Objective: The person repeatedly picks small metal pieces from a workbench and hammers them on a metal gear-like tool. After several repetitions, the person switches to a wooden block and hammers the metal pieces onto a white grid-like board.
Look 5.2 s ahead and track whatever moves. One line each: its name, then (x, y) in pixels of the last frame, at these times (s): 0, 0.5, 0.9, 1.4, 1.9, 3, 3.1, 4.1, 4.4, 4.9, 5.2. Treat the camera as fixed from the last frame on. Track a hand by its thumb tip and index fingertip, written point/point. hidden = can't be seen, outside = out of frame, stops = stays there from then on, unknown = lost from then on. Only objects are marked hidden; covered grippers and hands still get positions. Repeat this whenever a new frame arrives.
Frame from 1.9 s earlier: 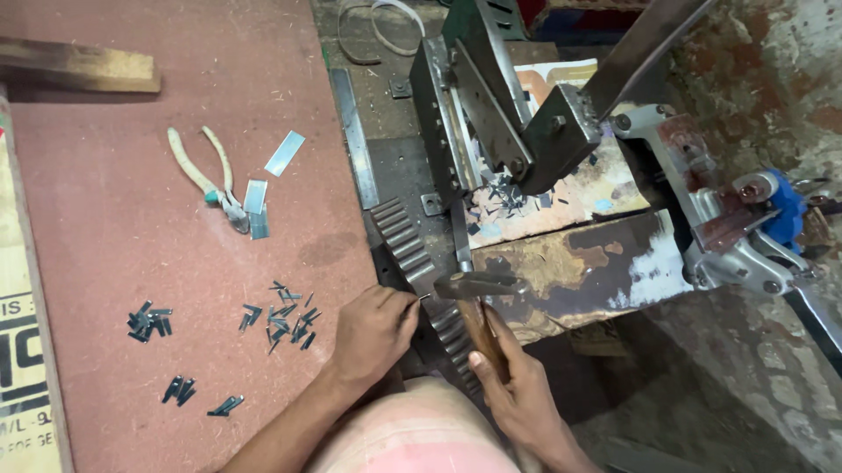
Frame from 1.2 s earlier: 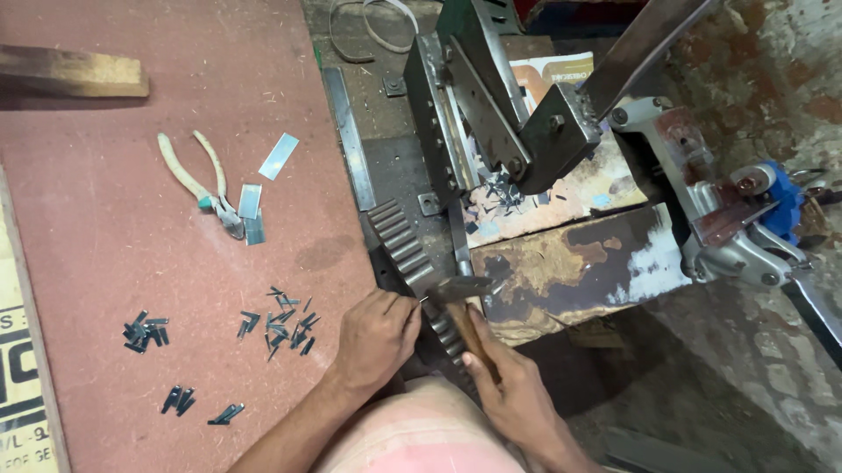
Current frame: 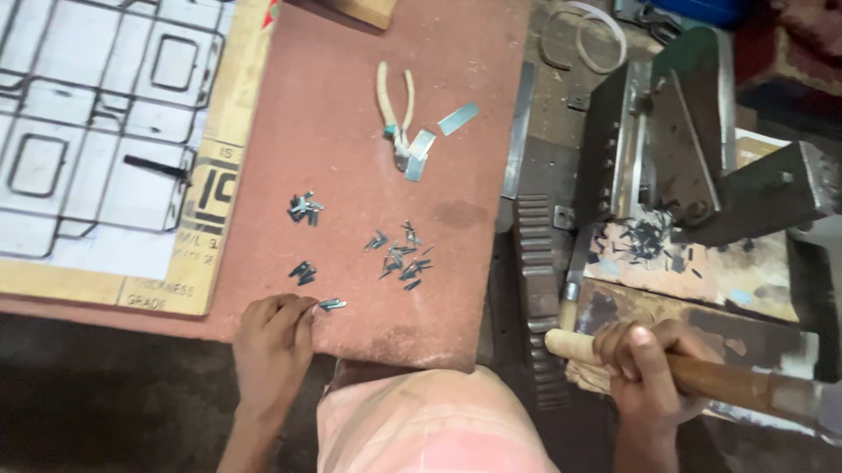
hammer with wooden handle: (710, 380) (707, 381) (709, 378) (711, 376) (712, 382) (725, 396) (725, 396) (586, 392) (585, 395) (568, 392) (565, 389)
small metal piece: hidden hidden hidden hidden hidden hidden hidden hidden (507, 305) (527, 312) (527, 310)
left hand: (309, 313)/(310, 301) (316, 320)/(323, 302) (322, 341)/(332, 312) (319, 333)/(329, 310) (353, 305)/(355, 286) (404, 292)/(409, 283) (402, 291)/(407, 282) (409, 289)/(421, 278) (501, 310)/(505, 302) (529, 310)/(525, 308) (529, 311)/(524, 318)
right hand: (638, 333)/(648, 364) (628, 331)/(635, 366) (637, 331)/(645, 365) (641, 330)/(647, 365) (635, 334)/(644, 367) (644, 344)/(650, 376) (644, 344)/(650, 376) (563, 413)/(562, 398) (565, 412)/(564, 405) (555, 405)/(557, 408) (555, 404)/(555, 408)

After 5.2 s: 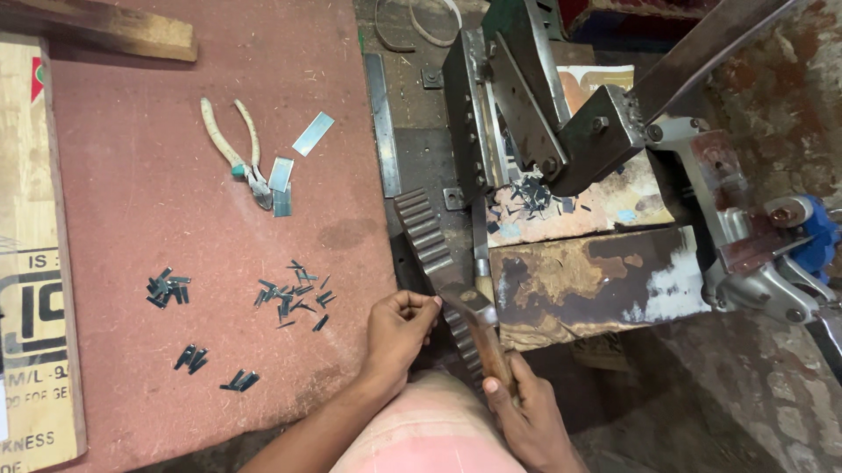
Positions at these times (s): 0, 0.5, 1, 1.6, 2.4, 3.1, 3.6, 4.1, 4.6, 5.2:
hammer with wooden handle: (493, 361) (502, 362) (498, 357) (498, 357) (530, 355) (497, 344) (494, 341) (499, 344) (556, 337) (531, 326)
small metal piece: (437, 300) (438, 296) (438, 296) (438, 296) (443, 287) (443, 290) (442, 291) (442, 292) (426, 313) (354, 365)
left hand: (439, 300)/(437, 308) (439, 295)/(436, 309) (439, 296)/(435, 309) (436, 296)/(431, 309) (431, 293)/(430, 288) (434, 300)/(433, 295) (436, 302)/(435, 298) (435, 301)/(433, 298) (419, 325)/(415, 316) (350, 373)/(347, 372)
right hand: (487, 380)/(492, 381) (494, 374)/(490, 367) (489, 373)/(492, 375) (490, 375)/(494, 374) (524, 364)/(517, 363) (486, 360)/(502, 311) (489, 361)/(501, 313) (490, 358)/(504, 310) (532, 325)/(540, 294) (469, 395)/(458, 359)

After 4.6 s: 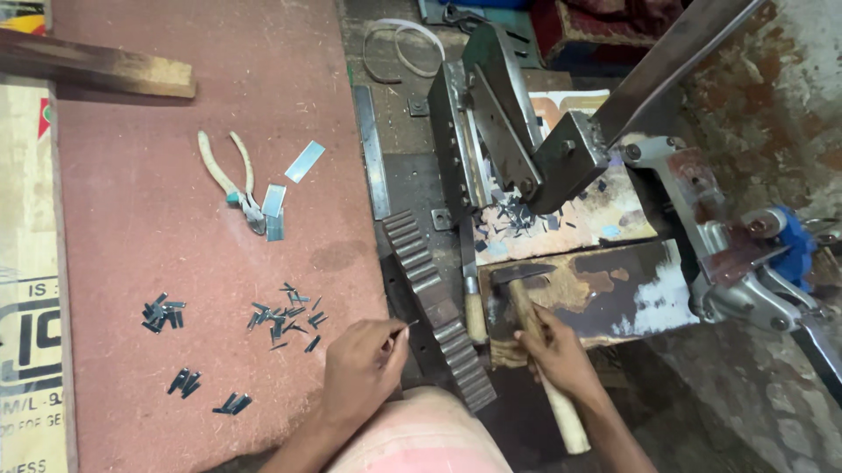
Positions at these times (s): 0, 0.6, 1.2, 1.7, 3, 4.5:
hammer with wooden handle: (541, 348) (523, 326) stops
long wooden block: (89, 67) (89, 67) (89, 67) (89, 67) (89, 67) outside
small metal piece: (412, 323) (342, 376) hidden hidden outside outside
left hand: (405, 336)/(400, 327) (337, 384)/(335, 383) (146, 417)/(137, 401) (178, 422)/(178, 399) outside outside
right hand: (518, 336)/(525, 307) (448, 397)/(437, 361) (402, 413)/(405, 376) (266, 399)/(262, 380) outside outside/(27, 392)

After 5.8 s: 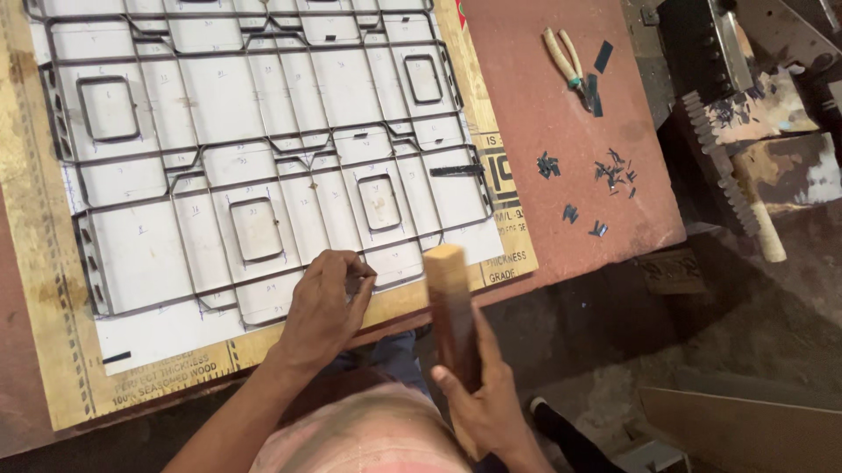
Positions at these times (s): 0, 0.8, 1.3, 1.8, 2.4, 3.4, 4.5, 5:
long wooden block: (455, 335) (428, 345) (436, 363) (406, 341) (460, 323) (532, 326) (695, 351) (710, 309)
left hand: (373, 279)/(355, 264) (372, 286)/(358, 267) (301, 265)/(298, 240) (286, 268)/(286, 238) (301, 281)/(311, 252) (170, 368)/(160, 355) (704, 183)/(719, 169) outside
right hand: (443, 370)/(477, 305) (424, 374)/(450, 308) (413, 378)/(450, 312) (414, 379)/(422, 307) (471, 362)/(463, 291) (535, 337)/(535, 277) (672, 370)/(691, 343) (686, 329)/(705, 291)

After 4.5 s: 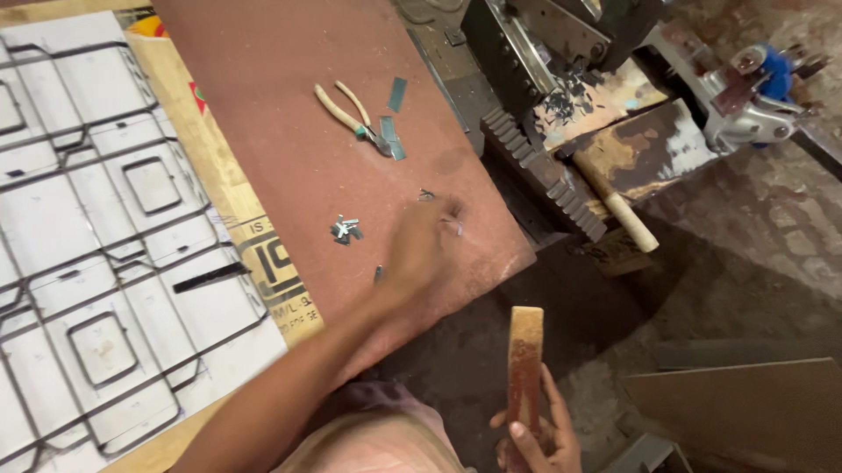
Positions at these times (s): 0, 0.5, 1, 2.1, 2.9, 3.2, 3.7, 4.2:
long wooden block: (525, 394) (524, 351) (519, 380) (498, 362) (487, 353) (445, 341) (349, 373) outside
small metal piece: hidden hidden hidden hidden (385, 342) (273, 413) outside outside
left hand: (456, 218)/(465, 199) (615, 368)/(630, 352) (601, 369)/(613, 348) (382, 279)/(385, 263) (387, 346)/(383, 338) (275, 417)/(264, 412) outside outside
right hand: (517, 417)/(546, 368) (515, 368)/(535, 312) (510, 397)/(527, 341) (491, 383)/(505, 320) (485, 383)/(494, 320) (451, 376)/(450, 307) (344, 419)/(347, 344) outside/(164, 453)

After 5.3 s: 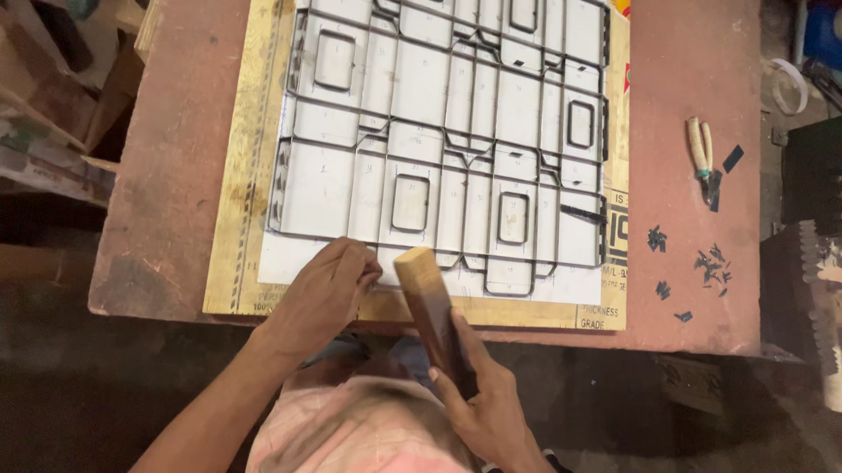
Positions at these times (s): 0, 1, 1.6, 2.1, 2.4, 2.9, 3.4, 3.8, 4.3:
long wooden block: (439, 335) (421, 326) (641, 394) (719, 465) (732, 470) (695, 416) (649, 396) (640, 406) (644, 410)
small metal piece: hidden hidden hidden hidden (697, 253) (525, 297) (482, 318) (506, 305) (534, 289)
left hand: (374, 279)/(369, 265) (279, 225)/(272, 194) (355, 217)/(365, 196) (686, 249)/(686, 249) (699, 253)/(700, 250) (523, 305)/(522, 287) (479, 322)/(474, 315) (526, 331)/(539, 325) (528, 289)/(537, 282)
right hand: (441, 380)/(462, 320) (439, 385)/(438, 319) (593, 401)/(618, 361) (681, 448)/(702, 430) (694, 457)/(716, 437) (650, 418)/(670, 386) (602, 410)/(620, 371) (591, 420)/(617, 383) (597, 424)/(621, 389)

